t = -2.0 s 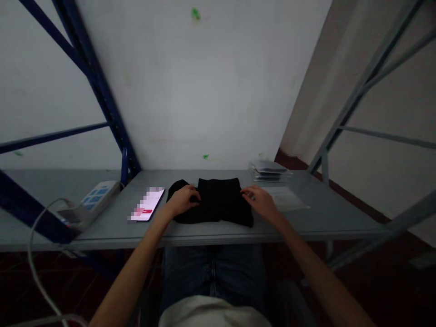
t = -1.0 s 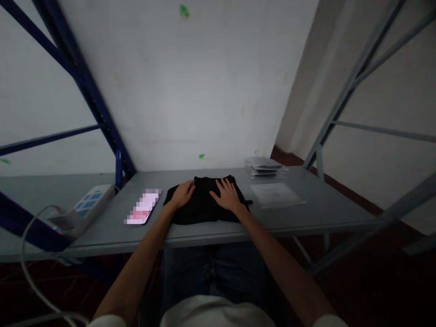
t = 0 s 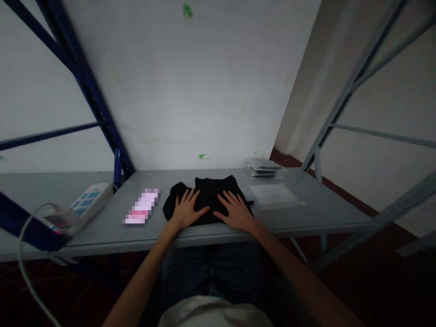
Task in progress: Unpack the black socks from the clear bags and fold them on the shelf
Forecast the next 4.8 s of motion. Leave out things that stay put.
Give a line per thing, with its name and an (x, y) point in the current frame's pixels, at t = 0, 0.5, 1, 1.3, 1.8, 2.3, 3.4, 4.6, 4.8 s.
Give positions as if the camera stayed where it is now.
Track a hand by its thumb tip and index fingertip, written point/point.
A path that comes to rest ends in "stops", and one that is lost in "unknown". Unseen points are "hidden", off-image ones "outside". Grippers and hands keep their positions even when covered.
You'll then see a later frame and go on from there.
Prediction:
clear plastic bag: (264, 163) (264, 163) (261, 165) (263, 162) (212, 188) (213, 192) (216, 189) (217, 195) (216, 195)
black socks: hidden hidden hidden (262, 163) (213, 189) (213, 193) (216, 190) (223, 200) (222, 201)
left hand: (207, 208)/(200, 191) (207, 210)/(202, 191) (209, 208)/(206, 196) (208, 208)/(206, 197) (202, 200)/(203, 183) (199, 200)/(201, 190) (202, 195)/(203, 195) (210, 205)/(209, 205) (212, 208)/(210, 208)
right hand: (215, 213)/(219, 195) (244, 179)/(246, 164) (264, 170)/(263, 162) (272, 162)/(268, 157) (213, 197)/(203, 190) (235, 195)/(226, 190) (235, 190)/(235, 194) (228, 208)/(223, 194) (227, 207)/(223, 198)

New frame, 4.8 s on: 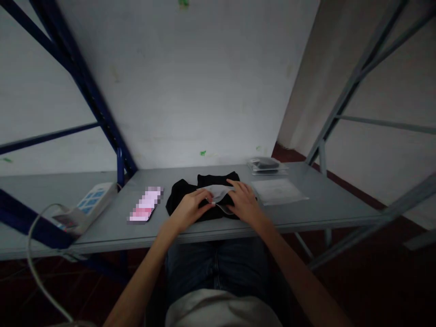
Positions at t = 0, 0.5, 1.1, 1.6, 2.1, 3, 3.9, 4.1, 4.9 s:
clear plastic bag: (218, 192) (214, 189) (181, 173) (188, 170) (213, 186) (230, 184) (278, 190) stops
black socks: (224, 198) (222, 194) (219, 188) (215, 188) (217, 200) (217, 200) (219, 193) stops
left hand: (215, 205)/(213, 205) (204, 197)/(205, 198) (162, 177)/(158, 178) (180, 178)/(178, 181) (208, 193)/(208, 194) (217, 199)/(218, 197) (207, 204)/(208, 198) (209, 209)/(207, 197) (210, 215)/(208, 198)
right hand: (230, 203)/(225, 194) (227, 198)/(219, 193) (240, 189)/(227, 182) (243, 195)/(227, 186) (211, 192)/(209, 191) (250, 188)/(238, 180) (231, 186)/(237, 186) (227, 190)/(235, 192) (240, 185)/(246, 187)

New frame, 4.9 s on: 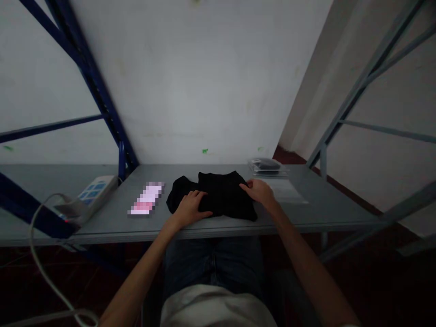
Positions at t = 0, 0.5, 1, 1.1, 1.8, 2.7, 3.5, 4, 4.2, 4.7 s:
black socks: (221, 193) (212, 192) (213, 192) (216, 192) (210, 194) (209, 192) (209, 194) (211, 199) (211, 199) (219, 192)
left hand: (210, 213)/(209, 196) (199, 187)/(195, 182) (206, 198)/(203, 184) (209, 202)/(209, 188) (182, 185)/(169, 176) (181, 190)/(175, 178) (185, 196)/(187, 196) (182, 217)/(184, 208) (180, 215)/(183, 212) (196, 198)/(199, 188)
right hand: (241, 184)/(246, 187) (209, 182)/(213, 176) (226, 185)/(219, 180) (236, 187)/(230, 184) (235, 193)/(233, 188) (242, 192)/(240, 184) (250, 201)/(241, 198) (251, 220)/(246, 215) (248, 217)/(247, 217) (243, 195)/(239, 191)

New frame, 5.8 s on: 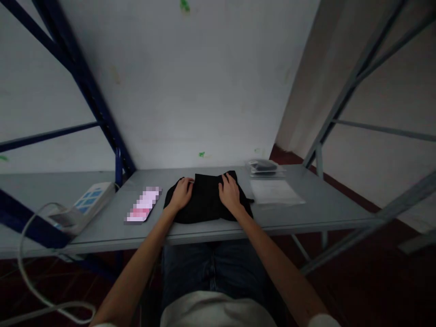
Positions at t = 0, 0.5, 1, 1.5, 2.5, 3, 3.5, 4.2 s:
clear plastic bag: (264, 165) (264, 165) (263, 166) (261, 167) (212, 184) (213, 188) (217, 189) (213, 189)
black socks: (265, 165) (265, 165) (265, 166) (263, 166) (212, 185) (213, 189) (214, 191) (216, 196)
left hand: (192, 184)/(194, 182) (194, 190)/(194, 184) (218, 196)/(216, 183) (227, 211)/(220, 193) (204, 192)/(199, 178) (203, 193)/(207, 191) (201, 193)/(205, 188) (208, 199)/(214, 194)
right hand: (221, 184)/(222, 176) (221, 191)/(223, 183) (255, 173)/(254, 164) (256, 170)/(253, 168) (216, 183)/(210, 180) (220, 190)/(218, 190) (237, 189)/(231, 187) (227, 201)/(222, 192)

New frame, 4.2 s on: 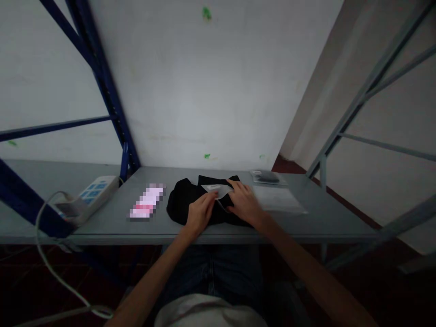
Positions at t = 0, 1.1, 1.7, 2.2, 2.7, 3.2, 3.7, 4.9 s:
clear plastic bag: (218, 192) (196, 184) (192, 169) (210, 182) (216, 184) (212, 190) (229, 182) (280, 196)
black socks: (224, 198) (223, 189) (219, 189) (222, 198) (222, 198) (222, 198) (222, 198) (223, 194)
left hand: (213, 201)/(219, 196) (193, 191)/(196, 187) (179, 179)/(178, 185) (194, 184)/(192, 190) (201, 191)/(199, 175) (220, 200)/(223, 198) (212, 194)/(214, 193) (216, 209)/(215, 204)
right hand: (230, 204)/(226, 195) (228, 191)/(222, 184) (233, 189)/(227, 180) (248, 194)/(241, 181) (239, 189)/(236, 190) (226, 200)/(220, 200) (247, 190)/(243, 192) (256, 193)/(251, 188)

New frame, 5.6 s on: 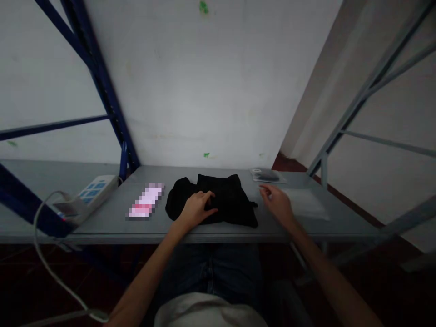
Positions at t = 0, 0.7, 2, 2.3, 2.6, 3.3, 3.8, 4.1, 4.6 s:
black socks: (221, 194) (221, 195) (211, 194) (216, 196) (213, 195) (210, 194) (210, 195) (213, 195) (213, 202)
left hand: (215, 210)/(215, 199) (216, 206)/(218, 197) (207, 198)/(204, 186) (206, 201)/(209, 191) (191, 188)/(192, 184) (180, 187)/(177, 177) (181, 190)/(181, 183) (182, 191)/(185, 188) (178, 218)/(185, 211)
right hand: (261, 190)/(260, 187) (234, 189)/(238, 187) (219, 195)/(217, 193) (237, 197)/(242, 197) (236, 196)/(240, 197) (241, 187)/(243, 187) (241, 190)/(244, 184) (246, 191)/(244, 186) (258, 222)/(247, 218)

